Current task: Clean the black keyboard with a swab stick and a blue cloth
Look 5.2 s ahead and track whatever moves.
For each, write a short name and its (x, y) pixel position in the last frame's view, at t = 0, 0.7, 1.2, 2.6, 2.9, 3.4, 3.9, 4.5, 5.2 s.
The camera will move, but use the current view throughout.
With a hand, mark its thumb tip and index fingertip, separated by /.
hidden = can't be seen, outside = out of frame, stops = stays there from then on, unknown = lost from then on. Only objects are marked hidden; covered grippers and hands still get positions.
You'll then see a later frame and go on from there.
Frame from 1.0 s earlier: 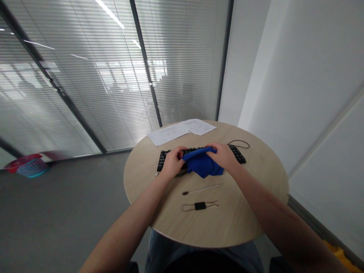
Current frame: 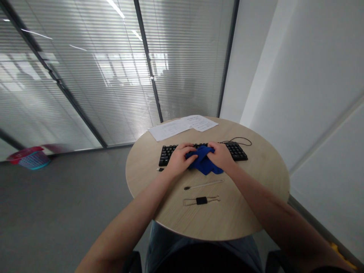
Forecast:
blue cloth: (204, 160) (199, 163) (198, 165) (188, 151) (191, 158) (192, 162) (193, 164) (194, 161) (192, 159)
left hand: (196, 156)/(197, 150) (191, 152)/(189, 149) (190, 154)/(190, 151) (157, 135)/(159, 138) (155, 136)/(157, 139) (155, 137)/(158, 141) (157, 134)/(159, 141) (161, 132)/(163, 143) (161, 133)/(163, 141)
right hand: (207, 151)/(209, 154) (198, 157)/(197, 151) (204, 157)/(194, 153) (169, 133)/(167, 135) (162, 149)/(164, 149) (163, 151)/(163, 151) (162, 152)/(163, 151) (163, 151)/(165, 151) (164, 145)/(164, 146)

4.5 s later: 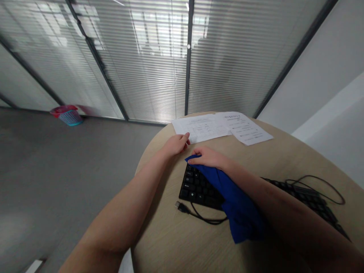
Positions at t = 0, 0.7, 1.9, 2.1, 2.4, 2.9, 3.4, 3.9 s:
blue cloth: (234, 199) (232, 195) (239, 204) (240, 205) stops
left hand: (190, 133)/(189, 146) (191, 134)/(189, 145) (200, 158)/(193, 162) (198, 159)/(193, 162) (197, 163)/(195, 164) stops
right hand: (188, 163)/(191, 162) (192, 154)/(192, 155) (208, 159)/(204, 154) (207, 160)/(205, 156) (205, 166)/(202, 169) stops

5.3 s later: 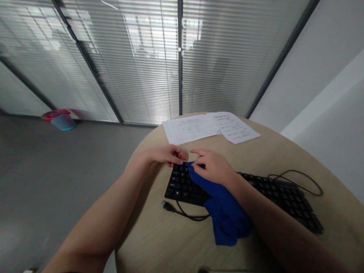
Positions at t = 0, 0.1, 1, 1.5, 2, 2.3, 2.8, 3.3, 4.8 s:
right hand: (195, 166)/(193, 171) (196, 164)/(195, 170) (196, 164)/(195, 169) (201, 166)/(200, 170) (202, 168)/(197, 168) (201, 169)/(198, 171) (202, 170)/(197, 171) (201, 169)/(197, 170) (224, 166)/(221, 166)

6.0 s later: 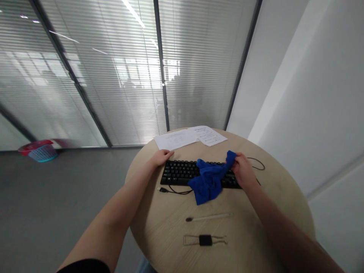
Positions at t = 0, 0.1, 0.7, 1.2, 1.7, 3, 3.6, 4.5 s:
blue cloth: (210, 178) (209, 178) (208, 179) (214, 179) (213, 179) (207, 179) (207, 185) (207, 184)
left hand: (175, 152)/(168, 159) (174, 151)/(168, 159) (172, 148)/(168, 157) (172, 145)/(168, 157) (174, 145)/(168, 158) (184, 153)/(183, 164) (184, 153)/(182, 164) (185, 156)/(179, 164)
right hand: (233, 158)/(233, 156) (232, 157)/(232, 156) (227, 157)/(228, 155) (238, 157)/(238, 154) (239, 155)/(240, 153) (194, 152)/(193, 153) (189, 164)/(184, 165) (188, 166)/(182, 165)

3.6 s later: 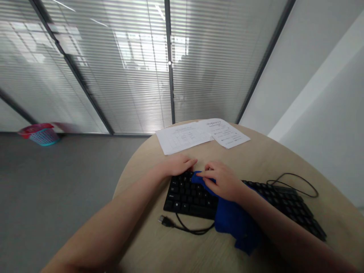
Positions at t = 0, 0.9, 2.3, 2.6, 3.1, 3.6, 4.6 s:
blue cloth: (232, 216) (234, 216) (234, 215) (234, 215) (234, 215) (235, 207) (234, 210)
right hand: (204, 178)/(196, 177) (203, 181)/(194, 178) (206, 177)/(200, 177) (206, 179)/(200, 179) (207, 177)/(201, 177) (219, 162)/(218, 167) (210, 176)/(206, 173)

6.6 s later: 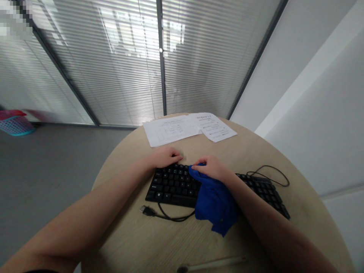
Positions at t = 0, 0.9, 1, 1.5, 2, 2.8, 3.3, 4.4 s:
blue cloth: (214, 199) (217, 195) (217, 195) (224, 213) stops
right hand: (193, 168)/(193, 170) (213, 148)/(214, 151) (221, 151)/(221, 153) (211, 166)/(212, 165) (200, 170)/(200, 170) (199, 167)/(203, 170) (199, 168)/(202, 169) (198, 169)/(196, 166)

